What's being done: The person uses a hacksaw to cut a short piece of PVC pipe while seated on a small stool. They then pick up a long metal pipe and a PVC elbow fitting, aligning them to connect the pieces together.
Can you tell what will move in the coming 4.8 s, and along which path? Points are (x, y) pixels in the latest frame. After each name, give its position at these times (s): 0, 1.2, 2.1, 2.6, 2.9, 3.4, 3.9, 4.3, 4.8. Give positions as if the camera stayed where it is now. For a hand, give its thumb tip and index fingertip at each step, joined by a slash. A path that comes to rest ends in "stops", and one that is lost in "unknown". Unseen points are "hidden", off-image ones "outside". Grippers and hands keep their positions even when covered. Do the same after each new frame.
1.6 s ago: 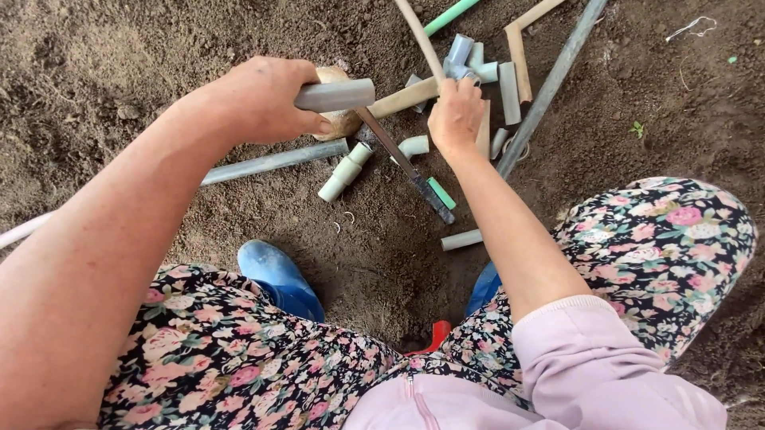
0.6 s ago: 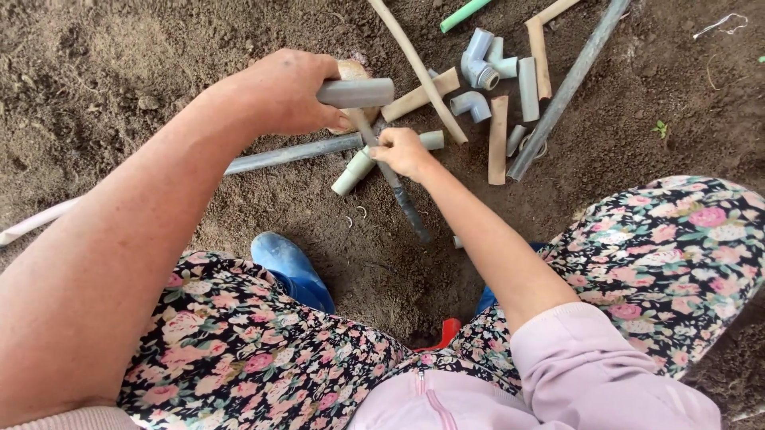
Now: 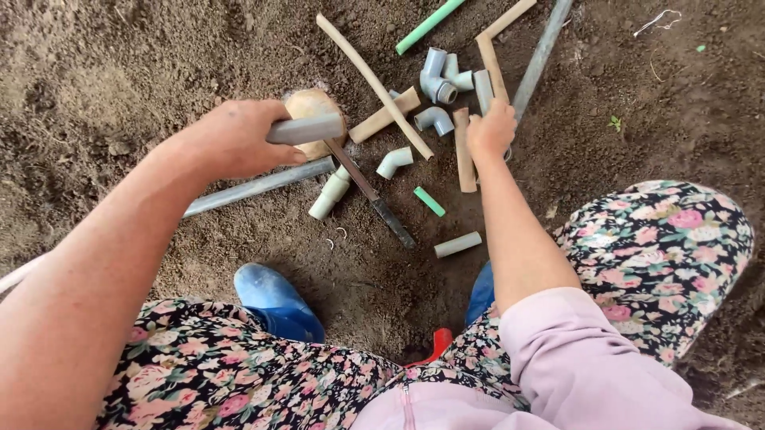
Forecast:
short gray PVC pipe with brownish bore: (301, 130) (266, 77) (321, 54) (315, 67) (302, 73) (311, 77) (302, 90) (287, 78) outside
light gray PVC pipe piece: (484, 93) outside outside outside (510, 110) hidden hidden hidden (491, 122)
blue-gray threaded PVC elbow fitting: (434, 78) (434, 78) (434, 78) (434, 78) (434, 78) (434, 78) (445, 70) (444, 66) (355, 14)
left hand: (300, 161)/(291, 136) (292, 112)/(267, 79) (352, 83)/(326, 42) (336, 93)/(317, 50) (320, 95)/(305, 70) (324, 99)/(312, 82) (320, 111)/(314, 105) (333, 103)/(316, 102) outside/(342, 11)
right hand: (475, 117)/(492, 105) outside outside outside (487, 112)/(510, 105) (466, 97)/(470, 85) (444, 95)/(435, 77) (452, 83)/(449, 61) (442, 58)/outside

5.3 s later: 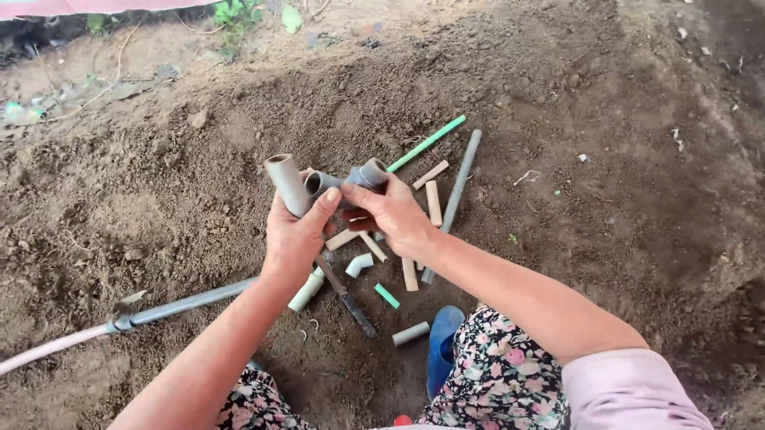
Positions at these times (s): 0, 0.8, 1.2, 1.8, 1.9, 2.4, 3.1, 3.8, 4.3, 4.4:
short gray PVC pipe with brownish bore: (289, 186) (322, 212) (325, 215) (321, 224) (324, 223) (306, 207) (249, 210) (254, 191) (264, 196) (268, 196)
blue-gray threaded PVC elbow fitting: (349, 185) (380, 173) (381, 178) (372, 191) (371, 192) (371, 196) (327, 237) (320, 245) (335, 252) (334, 241)
left hand: (334, 193)/(315, 180) (336, 229)/(324, 195) (338, 232)/(329, 201) (337, 237)/(323, 213) (341, 237)/(325, 211) (324, 213)/(305, 197) (249, 163)/(264, 191) (283, 169)/(291, 192) (290, 177)/(307, 204) (293, 179)/(306, 207)
right hand: (338, 183)/(349, 189) (376, 190)/(388, 147) (379, 199)/(386, 152) (364, 207)/(374, 168) (357, 207)/(365, 174) (360, 198)/(368, 187) (320, 208)/(330, 225) (308, 209)/(318, 236) (335, 234)/(341, 241) (340, 264)/(338, 241)

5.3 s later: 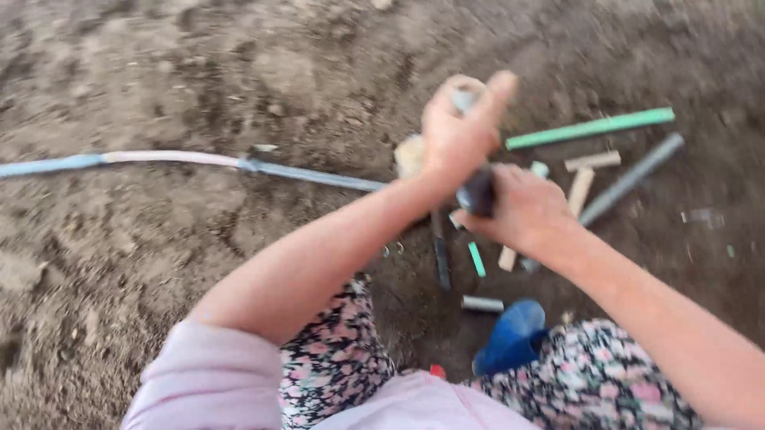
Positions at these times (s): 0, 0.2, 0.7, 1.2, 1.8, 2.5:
short gray PVC pipe with brownish bore: (467, 119) (473, 126) (505, 159) (539, 136) (519, 146) (516, 143)
blue-gray threaded PVC elbow fitting: (478, 191) (485, 188) (511, 203) (535, 207) (529, 199) (514, 203)
left hand: (505, 79)/(483, 102) (509, 79)/(476, 101) (532, 124)/(503, 109) (552, 142)/(540, 109) (545, 141)/(535, 115) (546, 138)/(530, 106)
right hand: (458, 219)/(490, 185) (471, 217)/(504, 190) (507, 231)/(517, 208) (522, 243)/(526, 226) (516, 229)/(538, 215) (505, 235)/(519, 221)

